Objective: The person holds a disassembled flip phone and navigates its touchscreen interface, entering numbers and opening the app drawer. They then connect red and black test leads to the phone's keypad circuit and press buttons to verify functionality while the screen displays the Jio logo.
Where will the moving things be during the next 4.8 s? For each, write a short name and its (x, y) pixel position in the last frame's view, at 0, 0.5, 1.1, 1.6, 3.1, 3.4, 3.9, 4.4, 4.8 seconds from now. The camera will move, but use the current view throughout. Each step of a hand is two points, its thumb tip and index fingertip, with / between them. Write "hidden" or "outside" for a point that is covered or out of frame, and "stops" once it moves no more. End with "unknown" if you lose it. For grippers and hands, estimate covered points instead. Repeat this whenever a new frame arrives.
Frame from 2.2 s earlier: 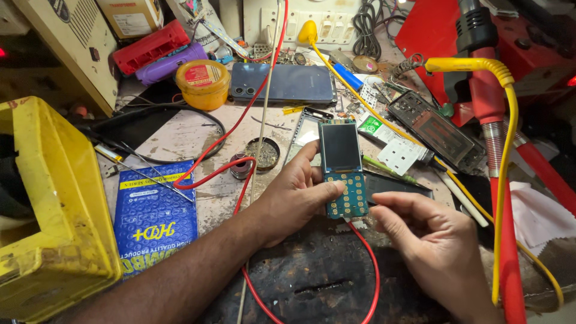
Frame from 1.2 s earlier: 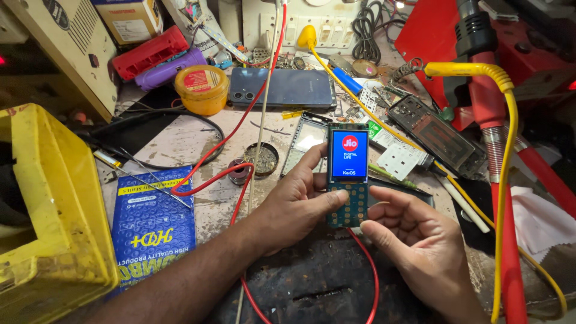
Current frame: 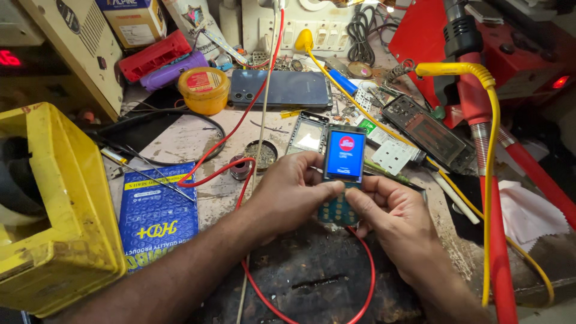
phone circuit board with screen: (342, 178) (311, 199) (321, 205) (317, 207) (329, 212) stops
red charging cable: (247, 270) (253, 274) (258, 279) (259, 284) (243, 256) stops
red test probe: hidden hidden hidden hidden hidden hidden outside (376, 190) (290, 133)
orange test probe: hidden hidden hidden hidden hidden hidden hidden outside (398, 183)
left hand: (342, 188)/(342, 175) (312, 207)/(302, 192) (320, 214)/(297, 180) (317, 212)/(289, 179) unknown
right hand: (349, 194)/(338, 185) (362, 218)/(364, 209) (359, 218)/(361, 208) (356, 202)/(355, 199) unknown

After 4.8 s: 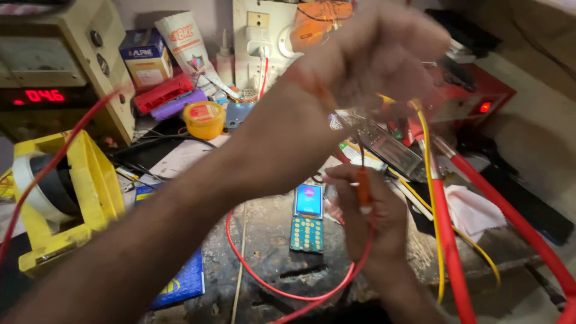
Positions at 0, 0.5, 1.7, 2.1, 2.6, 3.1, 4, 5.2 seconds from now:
red test probe: (275, 147) (217, 113) (257, 193) (256, 201) stops
orange test probe: (364, 187) (395, 249) (366, 257) (403, 238) (410, 262) (424, 245) (415, 263) (411, 262)
left hand: (354, 65)/(396, 74) (244, 76)/(251, 77) (281, 191)/(273, 193) (280, 198)/(275, 196) stops
right hand: (329, 181)/(330, 166) (368, 197)/(377, 175) (329, 263)/(348, 232) (372, 238)/(367, 210) (382, 250)/(384, 238) (386, 253)/(378, 243) (380, 258)/(385, 245) (376, 258)/(379, 248)

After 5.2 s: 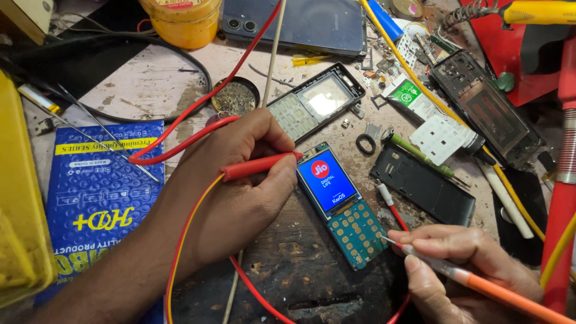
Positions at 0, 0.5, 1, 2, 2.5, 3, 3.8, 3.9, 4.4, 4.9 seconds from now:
right hand: (414, 255)/(423, 246) (411, 258)/(415, 245) (411, 256)/(419, 244) (412, 255)/(419, 245) (411, 256)/(418, 244) (410, 256)/(417, 246) (411, 255)/(416, 244) (410, 255)/(416, 244) (411, 255)/(416, 244) (407, 250)/(413, 239)

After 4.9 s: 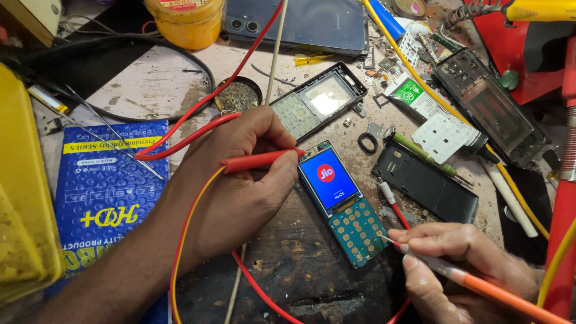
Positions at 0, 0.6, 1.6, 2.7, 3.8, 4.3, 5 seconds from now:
phone circuit board with screen: (343, 205) (346, 192) (343, 183) stops
red test probe: (262, 160) (271, 187) (301, 249) (298, 265) (299, 276) (300, 281) (304, 279)
orange test probe: (467, 280) (408, 259) (467, 274) (467, 258) (467, 271) (465, 279) (467, 276)
left hand: (294, 161)/(286, 158) (320, 165)/(317, 152) (356, 241)/(348, 213) (346, 256)/(345, 227) (337, 257)/(343, 232) (342, 260)/(344, 239) (338, 262)/(344, 239)
right hand: (410, 249)/(415, 238) (349, 254)/(386, 204) (414, 246)/(420, 219) (417, 242)/(415, 228) (418, 251)/(428, 246) (417, 258)/(424, 252) (420, 255)/(426, 251)

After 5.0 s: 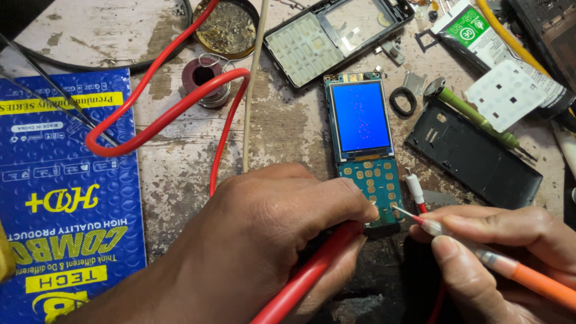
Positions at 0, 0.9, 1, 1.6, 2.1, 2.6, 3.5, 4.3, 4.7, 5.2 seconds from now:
phone circuit board with screen: (365, 156) (365, 156) (365, 156) (365, 156) (365, 156) (365, 156) (365, 156) (363, 142) (363, 145) (365, 150)
red test probe: (311, 273) (313, 271) (313, 271) (311, 271) (275, 233) (213, 141) hidden (201, 10) stops
orange test probe: (508, 268) (509, 268) (509, 269) (510, 266) outside (349, 205) hidden (157, 50) stops
left hand: (353, 253)/(362, 228) (354, 254)/(362, 231) (353, 255)/(361, 231) (353, 251)/(362, 227) (362, 197)/(361, 156) (303, 122)/(331, 97) (291, 65)/outside (363, 233)/(359, 186) (361, 233)/(362, 205) (359, 228)/(389, 204)
right hand: (450, 238)/(457, 235) (453, 237)/(458, 240) (453, 240)/(460, 240) (455, 242)/(458, 238) (497, 199)/(525, 193) (391, 228)/(389, 158) (428, 190)/(441, 184) (477, 272)/(464, 233) (446, 213)/(450, 197) (433, 216)/(437, 199)

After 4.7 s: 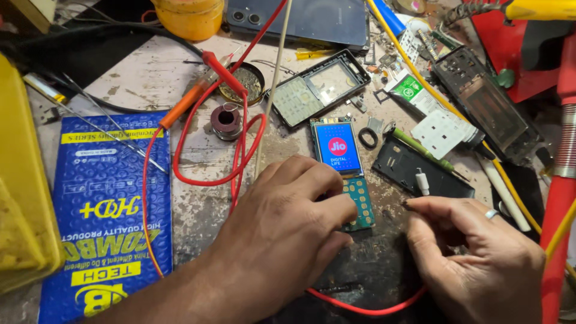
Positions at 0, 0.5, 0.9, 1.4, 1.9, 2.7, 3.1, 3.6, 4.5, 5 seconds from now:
left hand: (344, 244)/(344, 219) (342, 236)/(364, 215) (343, 239)/(348, 220) (350, 242)/(346, 232) (354, 247)/(344, 237) stops
right hand: (415, 232)/(416, 218) (403, 232)/(405, 218) (394, 251)/(397, 226) (387, 251)/(388, 224) (392, 250)/(394, 232) (395, 248)/(395, 230) (393, 251)/(396, 233) (394, 253)/(396, 232) (391, 248)/(393, 229) (394, 254)/(397, 233)

